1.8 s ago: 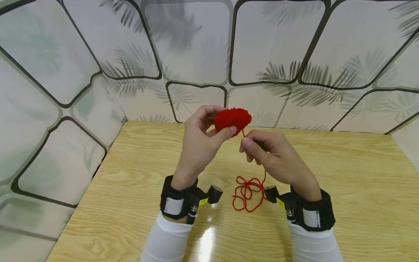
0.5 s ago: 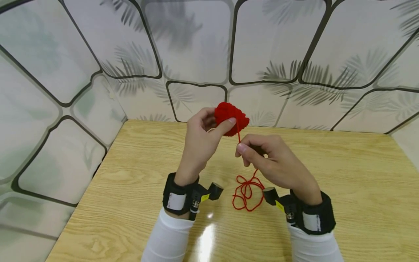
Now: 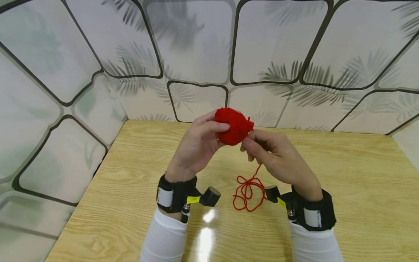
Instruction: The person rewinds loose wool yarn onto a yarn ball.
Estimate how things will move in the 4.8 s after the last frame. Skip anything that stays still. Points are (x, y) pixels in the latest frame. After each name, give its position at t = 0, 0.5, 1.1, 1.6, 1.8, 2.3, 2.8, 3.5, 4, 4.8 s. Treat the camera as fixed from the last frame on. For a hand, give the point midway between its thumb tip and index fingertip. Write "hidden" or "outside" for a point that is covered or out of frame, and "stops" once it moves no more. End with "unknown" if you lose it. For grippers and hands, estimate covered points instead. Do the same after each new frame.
red yarn ball: (233, 126) (235, 133) (238, 125) (230, 117) (228, 116) (228, 117) (233, 122) (244, 130) (232, 118) (237, 123)
left hand: (232, 118) (235, 128) (239, 119) (232, 113) (227, 112) (227, 111) (230, 114) (239, 127) (236, 114) (235, 116)
right hand: (245, 148) (249, 144) (243, 145) (243, 147) (241, 148) (237, 151) (242, 148) (245, 142) (245, 148) (240, 151)

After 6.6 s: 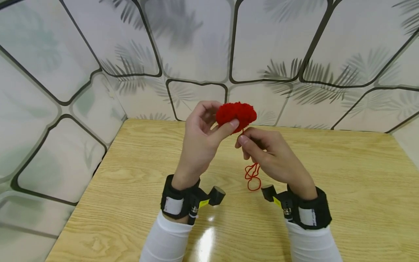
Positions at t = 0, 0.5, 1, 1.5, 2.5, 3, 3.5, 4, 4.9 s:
red yarn ball: (236, 116) (230, 114) (229, 117) (229, 119) (224, 123) (231, 133) (235, 131) (227, 120) (232, 119)
left hand: (230, 114) (228, 110) (230, 114) (231, 114) (229, 116) (232, 126) (234, 125) (230, 112) (231, 115)
right hand: (239, 145) (242, 145) (242, 146) (241, 146) (246, 144) (249, 143) (246, 143) (246, 143) (237, 149)

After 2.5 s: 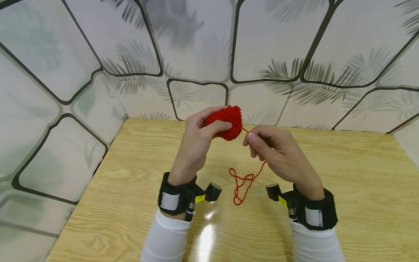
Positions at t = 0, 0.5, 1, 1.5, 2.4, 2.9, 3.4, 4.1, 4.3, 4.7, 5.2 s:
red yarn ball: (225, 122) (232, 133) (237, 131) (228, 119) (233, 119) (235, 120) (233, 126) (230, 118) (229, 115) (229, 117) (233, 118)
left hand: (230, 115) (233, 126) (236, 125) (231, 112) (233, 114) (232, 114) (232, 121) (233, 114) (233, 112) (228, 116) (232, 114)
right hand: (247, 143) (250, 143) (247, 143) (247, 143) (238, 148) (242, 147) (246, 145) (244, 145) (243, 146) (241, 148) (237, 150)

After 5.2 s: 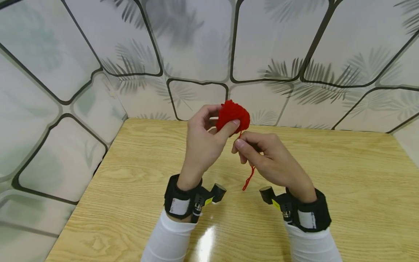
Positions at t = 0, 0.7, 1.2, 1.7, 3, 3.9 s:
red yarn ball: (233, 118) (232, 127) (238, 122) (234, 118) (227, 116) (239, 125)
right hand: (236, 150) (243, 146) (241, 145) (241, 146) (240, 148) (243, 142)

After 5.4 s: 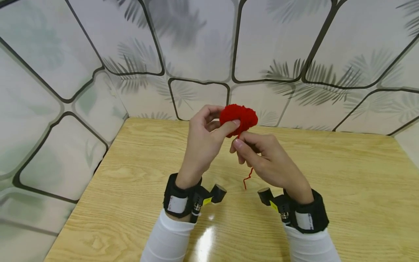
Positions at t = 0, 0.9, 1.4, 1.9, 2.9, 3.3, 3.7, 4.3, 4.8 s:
red yarn ball: (238, 119) (242, 127) (238, 114) (235, 124) (237, 120) (239, 127) (239, 122) (238, 117) (239, 114)
left hand: (232, 114) (239, 122) (234, 113) (237, 121) (234, 112) (236, 119) (237, 114) (235, 114) (240, 113)
right hand: (235, 150) (245, 143) (240, 147) (246, 142) (244, 145) (249, 144) (250, 141) (250, 142) (241, 145)

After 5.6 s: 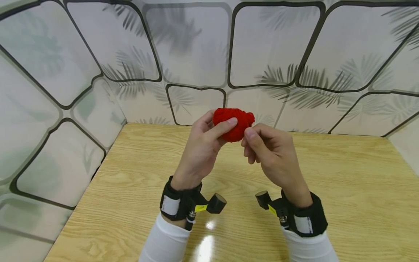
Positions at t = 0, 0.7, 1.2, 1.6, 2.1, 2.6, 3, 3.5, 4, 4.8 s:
red yarn ball: (233, 124) (244, 128) (245, 134) (242, 132) (240, 130) (234, 152) (232, 157) (235, 157) (236, 160) (235, 153)
left hand: (234, 116) (243, 117) (240, 120) (244, 127) (244, 130) (237, 152) (228, 158) (227, 160) (229, 167) (227, 164)
right hand: (246, 142) (252, 129) (250, 134) (247, 134) (245, 134) (234, 153) (231, 161) (235, 161) (235, 162) (234, 155)

